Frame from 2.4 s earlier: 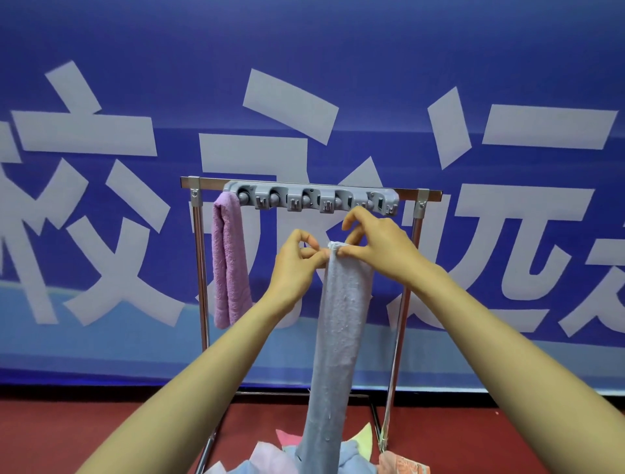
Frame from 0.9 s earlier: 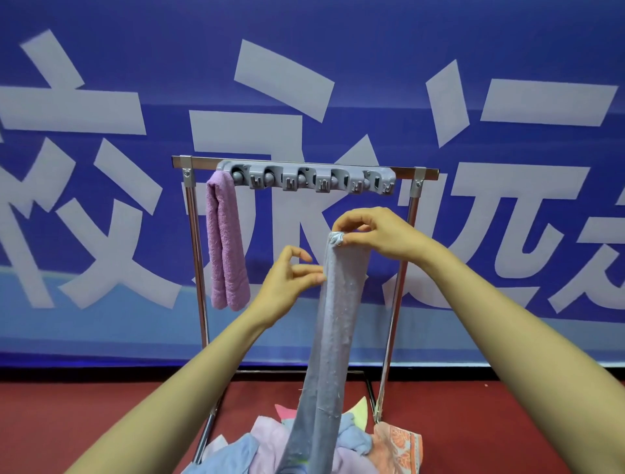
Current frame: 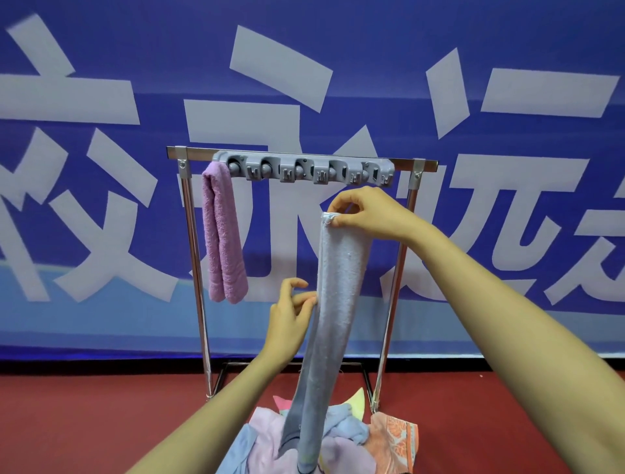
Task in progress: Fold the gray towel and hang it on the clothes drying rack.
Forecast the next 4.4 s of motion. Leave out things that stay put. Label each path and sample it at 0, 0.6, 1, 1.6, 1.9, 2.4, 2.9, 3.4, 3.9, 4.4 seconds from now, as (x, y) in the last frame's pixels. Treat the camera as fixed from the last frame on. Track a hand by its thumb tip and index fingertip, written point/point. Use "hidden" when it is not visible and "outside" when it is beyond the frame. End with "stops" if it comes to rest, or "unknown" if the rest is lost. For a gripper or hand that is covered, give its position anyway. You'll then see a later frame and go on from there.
gray-blue towel with striped end: (330, 332) (341, 329) (333, 328) (318, 313) (314, 322) (328, 336) (332, 342) (348, 328) (328, 343) (331, 336)
left hand: (315, 297)/(308, 288) (323, 316)/(317, 298) (320, 313)/(309, 304) (320, 262)/(315, 261) (307, 266)/(301, 263) (310, 264)/(303, 262) (314, 266)/(298, 266) (328, 259)/(312, 253) (328, 267)/(303, 250) (320, 262)/(296, 251)
right hand: (329, 218)/(327, 216) (336, 210)/(335, 207) (358, 210)/(359, 209) (357, 277)/(354, 296) (334, 282)/(330, 290) (341, 275)/(354, 275) (344, 263)/(356, 251) (361, 245)/(375, 237) (354, 276)/(360, 270) (350, 272)/(359, 256)

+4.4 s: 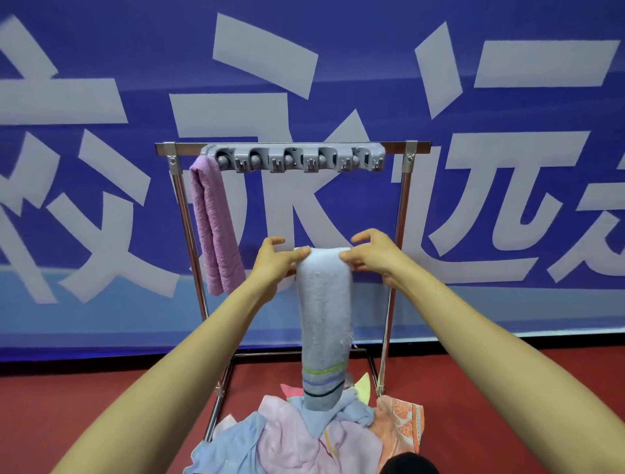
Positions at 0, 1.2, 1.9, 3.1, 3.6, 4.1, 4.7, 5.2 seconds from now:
gray-blue towel with striped end: (325, 323) (307, 308) (311, 323) (268, 293) (187, 230) (224, 187) (224, 201) (225, 206)
left hand: (310, 250)/(287, 241) (292, 246)/(291, 226) (299, 261)/(286, 247) (260, 233)/(252, 215) (188, 185)/(193, 184) (191, 149)/(200, 156) (200, 171)/(198, 173) (192, 161)/(184, 165)
right hand: (341, 258)/(350, 242) (328, 255)/(331, 243) (327, 253)/(325, 248) (268, 231)/(264, 218) (211, 181)/(209, 173) (215, 144)/(222, 145) (211, 156)/(216, 150) (214, 148)/(215, 143)

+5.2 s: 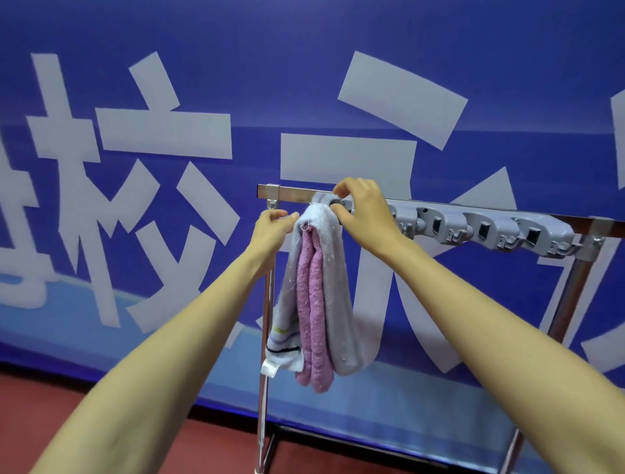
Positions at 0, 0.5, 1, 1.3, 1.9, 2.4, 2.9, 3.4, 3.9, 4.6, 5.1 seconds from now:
gray-blue towel with striped end: (332, 274) (328, 281) (330, 276) (331, 278) (362, 387) stops
left hand: (302, 212)/(288, 215) (281, 318)/(271, 298) (247, 342)/(245, 327) (271, 351)/(269, 330) (304, 425)/(285, 397) outside outside outside outside outside outside
right hand: (335, 202)/(336, 196) (331, 325)/(338, 311) (346, 338)/(351, 339) (344, 349)/(349, 346) (365, 441)/(363, 413) outside outside outside outside outside outside

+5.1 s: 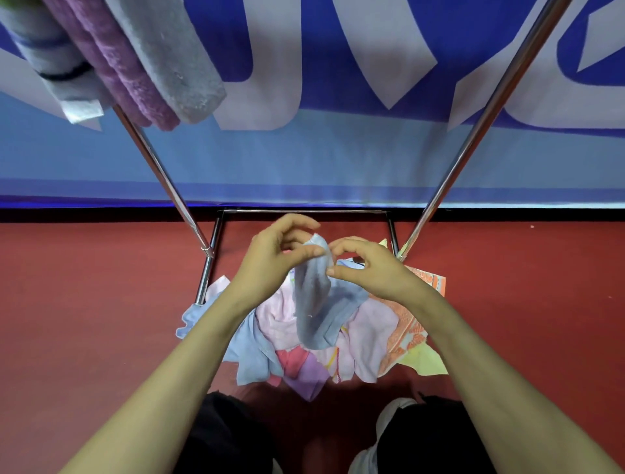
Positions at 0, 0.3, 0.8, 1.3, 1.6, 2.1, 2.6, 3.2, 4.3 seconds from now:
light blue towel with striped end: (322, 298) (315, 280) (331, 288) (319, 266) (331, 278) (333, 281) (335, 275) (308, 258) (320, 261)
left hand: (321, 252)/(319, 230) (272, 209)/(248, 206) (331, 257)/(331, 239) (269, 219)/(268, 215) (300, 238)/(302, 227) (324, 249)/(319, 238) (328, 248)/(321, 234) (281, 213)/(272, 200) (276, 223)/(267, 212)
right hand: (325, 273)/(328, 266) (327, 277)/(332, 265) (334, 244)/(329, 244) (354, 244)/(354, 241) (356, 248)/(353, 241) (331, 251)/(335, 250) (334, 236)/(338, 241) (338, 263)/(338, 254) (365, 252)/(369, 249)

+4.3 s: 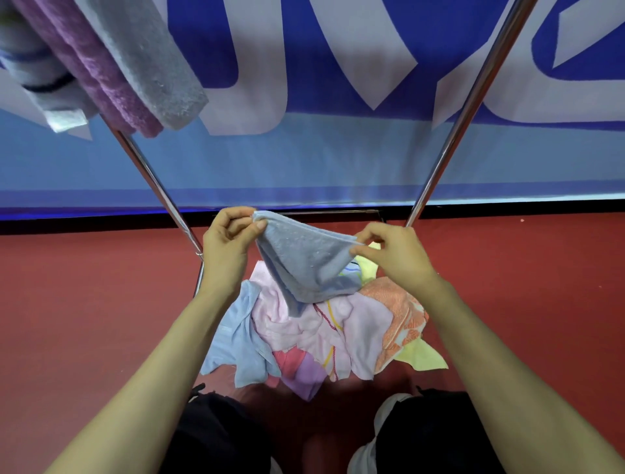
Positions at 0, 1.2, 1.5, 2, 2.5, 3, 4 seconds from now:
light blue towel with striped end: (308, 259) (387, 200) (326, 201) hidden hidden hidden hidden

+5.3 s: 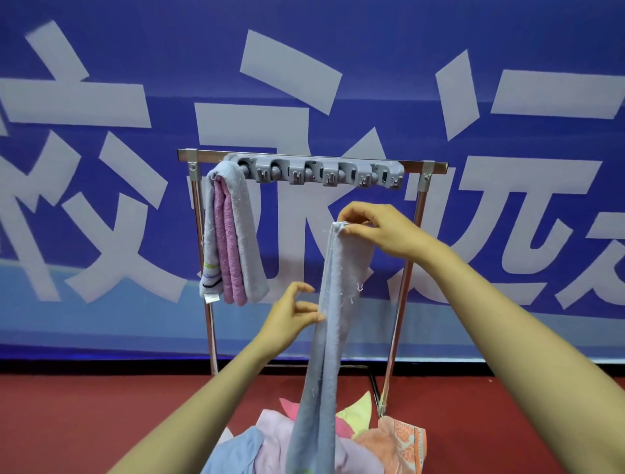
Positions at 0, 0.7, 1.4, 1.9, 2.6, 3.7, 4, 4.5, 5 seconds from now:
light blue towel with striped end: (328, 342) (328, 343) (336, 343) (312, 321) (324, 337) (342, 343) (353, 349) (330, 349) (363, 348)
left hand: (323, 318)/(314, 296) (316, 324)/(307, 318) (325, 342)/(312, 325) (315, 284)/(310, 278) (316, 284)/(319, 272) (329, 280)/(331, 269) (333, 280)/(333, 269) (326, 272)/(322, 261) (329, 281)/(311, 263)
right hand: (342, 225)/(338, 226) (328, 219)/(330, 219) (344, 209)/(344, 208) (386, 250)/(390, 244) (343, 289)/(340, 296) (364, 271)/(373, 265) (378, 267)/(377, 270) (353, 284)/(359, 269) (358, 258)/(373, 263)

